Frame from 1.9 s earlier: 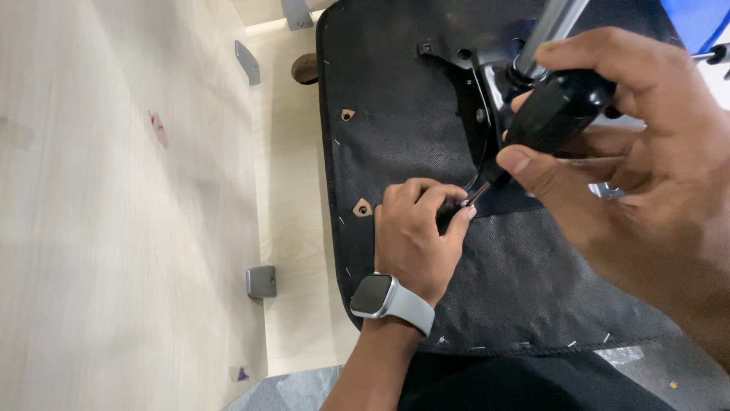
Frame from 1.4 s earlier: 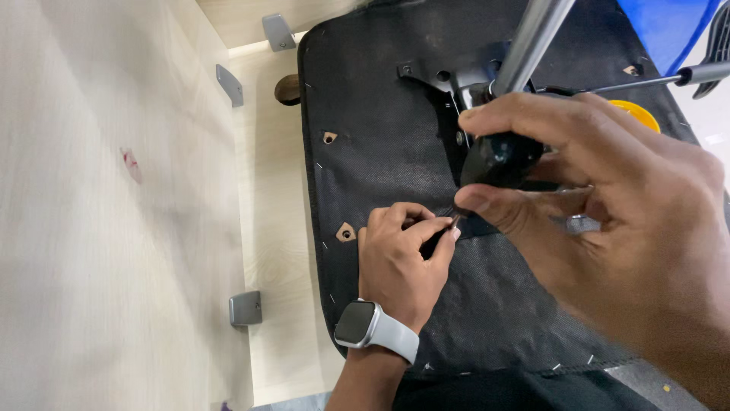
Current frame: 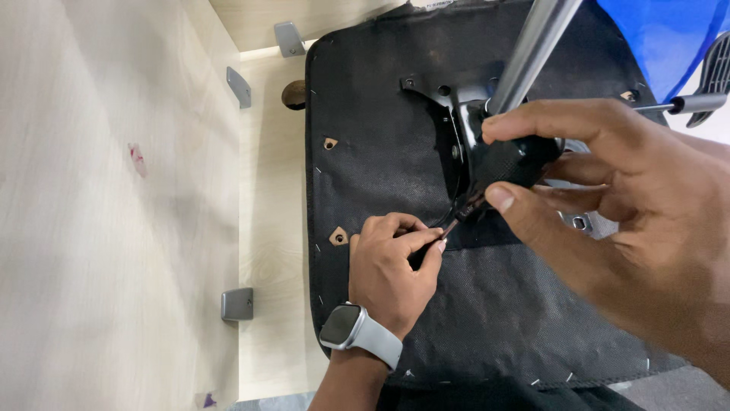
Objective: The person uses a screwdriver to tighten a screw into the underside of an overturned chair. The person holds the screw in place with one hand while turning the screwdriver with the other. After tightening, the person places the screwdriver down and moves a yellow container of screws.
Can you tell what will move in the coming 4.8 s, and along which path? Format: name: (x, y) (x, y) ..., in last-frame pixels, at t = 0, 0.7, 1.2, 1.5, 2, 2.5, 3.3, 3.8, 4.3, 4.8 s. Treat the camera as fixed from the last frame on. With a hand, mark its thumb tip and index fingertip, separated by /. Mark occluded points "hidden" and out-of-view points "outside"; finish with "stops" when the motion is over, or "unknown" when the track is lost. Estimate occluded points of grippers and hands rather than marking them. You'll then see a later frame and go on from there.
black-handled screwdriver: (511, 167) (496, 171) (487, 172) (486, 172) (493, 175) (490, 176) (479, 179) (480, 181) (486, 187) (485, 181)
right hand: (502, 183)/(502, 123) (491, 192)/(502, 135) (488, 193)/(505, 135) (488, 199)/(497, 134) (489, 196)/(496, 145) (475, 197)/(493, 145) (485, 197)/(483, 152) (485, 199)/(475, 165) (481, 205)/(485, 160) (484, 209)/(487, 149)

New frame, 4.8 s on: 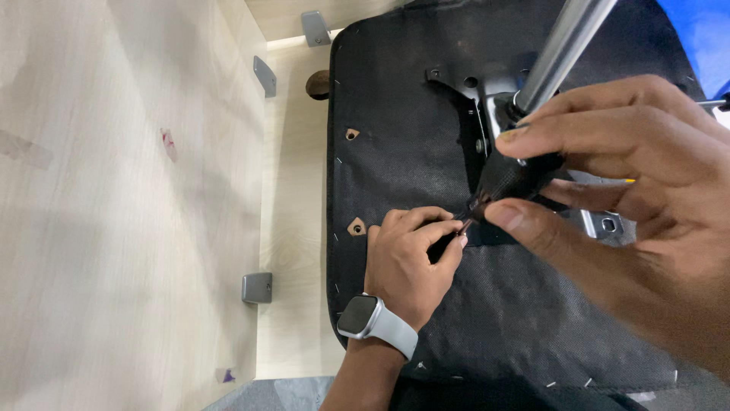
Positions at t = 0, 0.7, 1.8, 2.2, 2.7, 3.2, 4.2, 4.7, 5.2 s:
black-handled screwdriver: (513, 174) (514, 181) (492, 184) (491, 178) (494, 180) (508, 177) (509, 170) (511, 170) (504, 174)
right hand: (511, 201)/(517, 141) (501, 205)/(507, 153) (490, 210)/(492, 156) (502, 203)/(493, 154) (491, 199)/(503, 155) (496, 194)/(500, 146) (516, 186)/(512, 136) (520, 185)/(512, 132) (507, 197)/(499, 137)

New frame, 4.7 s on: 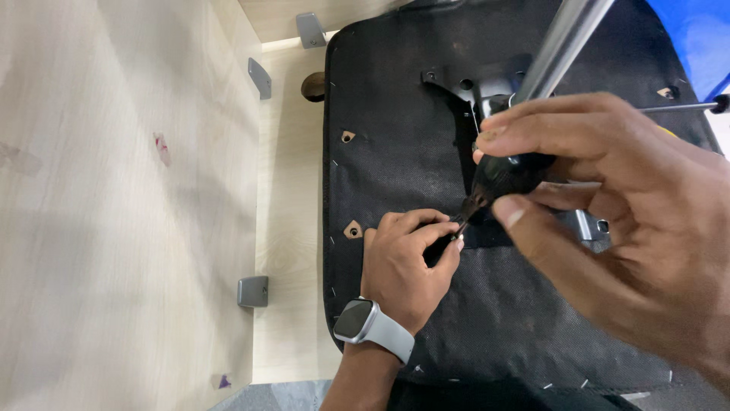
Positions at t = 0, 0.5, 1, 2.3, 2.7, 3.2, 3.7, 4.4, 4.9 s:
black-handled screwdriver: (504, 175) (497, 179) (495, 182) (498, 173) (500, 175) (494, 179) (488, 176) (485, 182) (495, 176)
right hand: (513, 190)/(504, 137) (501, 202)/(492, 142) (498, 205)/(491, 152) (503, 195)/(504, 140) (499, 203)/(513, 134) (510, 192)/(493, 148) (492, 199)/(488, 153) (486, 205)/(480, 155) (479, 202)/(487, 151)

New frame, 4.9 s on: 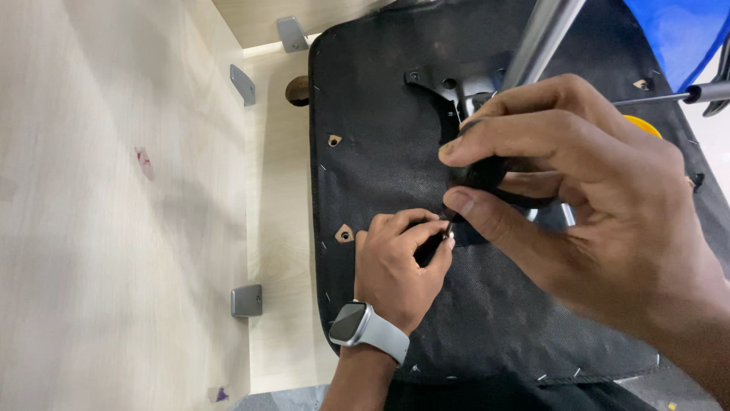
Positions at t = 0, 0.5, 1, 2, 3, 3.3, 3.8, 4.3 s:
black-handled screwdriver: (474, 171) (473, 166) (472, 164) (471, 169) (481, 160) (460, 170) (479, 170) (481, 169)
right hand: (460, 197)/(465, 147) (474, 184)/(461, 131) (468, 195)/(463, 127) (453, 201)/(464, 135) (469, 195)/(475, 128) (471, 201)/(444, 131) (453, 205)/(469, 136) (486, 198)/(480, 129)

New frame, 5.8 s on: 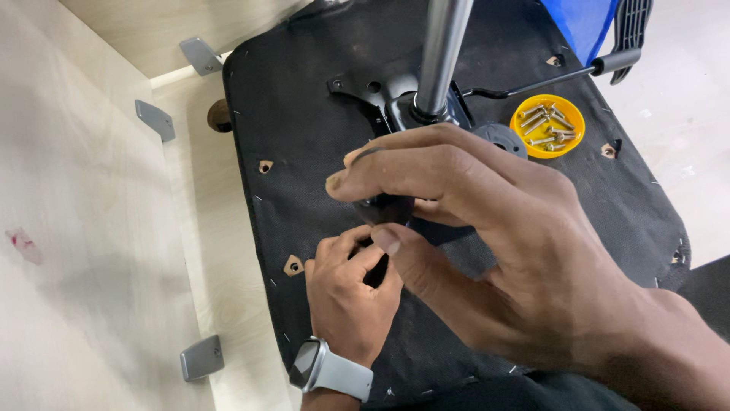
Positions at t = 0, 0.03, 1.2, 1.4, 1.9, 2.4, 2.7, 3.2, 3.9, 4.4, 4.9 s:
black-handled screwdriver: (384, 205) (386, 207) (409, 216) (394, 197) (403, 206) (400, 222) (380, 215) (394, 231) (400, 228) (391, 220) (390, 228)
right hand: (389, 236)/(358, 182) (389, 240)/(359, 184) (388, 243)/(374, 184) (394, 243)/(366, 181) (395, 240)/(379, 198) (382, 259)/(378, 182) (385, 255)/(361, 201) (380, 267)/(364, 211) (381, 258)/(366, 202) (402, 249)/(368, 200) (402, 254)/(364, 197)

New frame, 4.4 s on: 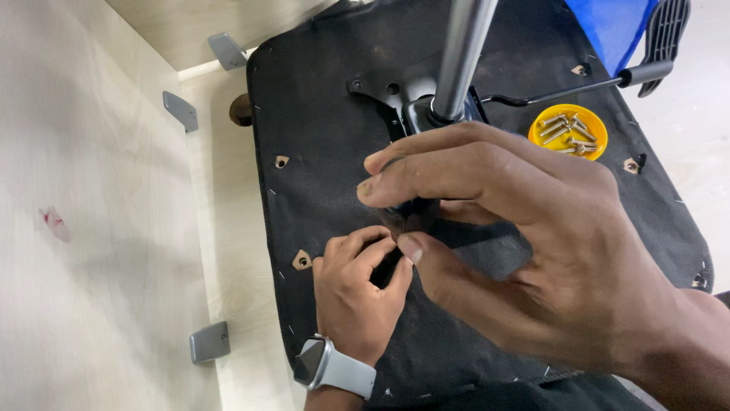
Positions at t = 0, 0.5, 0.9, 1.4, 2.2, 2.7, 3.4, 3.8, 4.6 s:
right hand: (417, 237)/(388, 187) (416, 242)/(385, 183) (398, 246)/(384, 191) (419, 234)/(384, 189) (415, 238)/(387, 173) (424, 229)/(401, 176) (405, 239)/(389, 192) (428, 227)/(402, 169) (421, 241)/(404, 173)

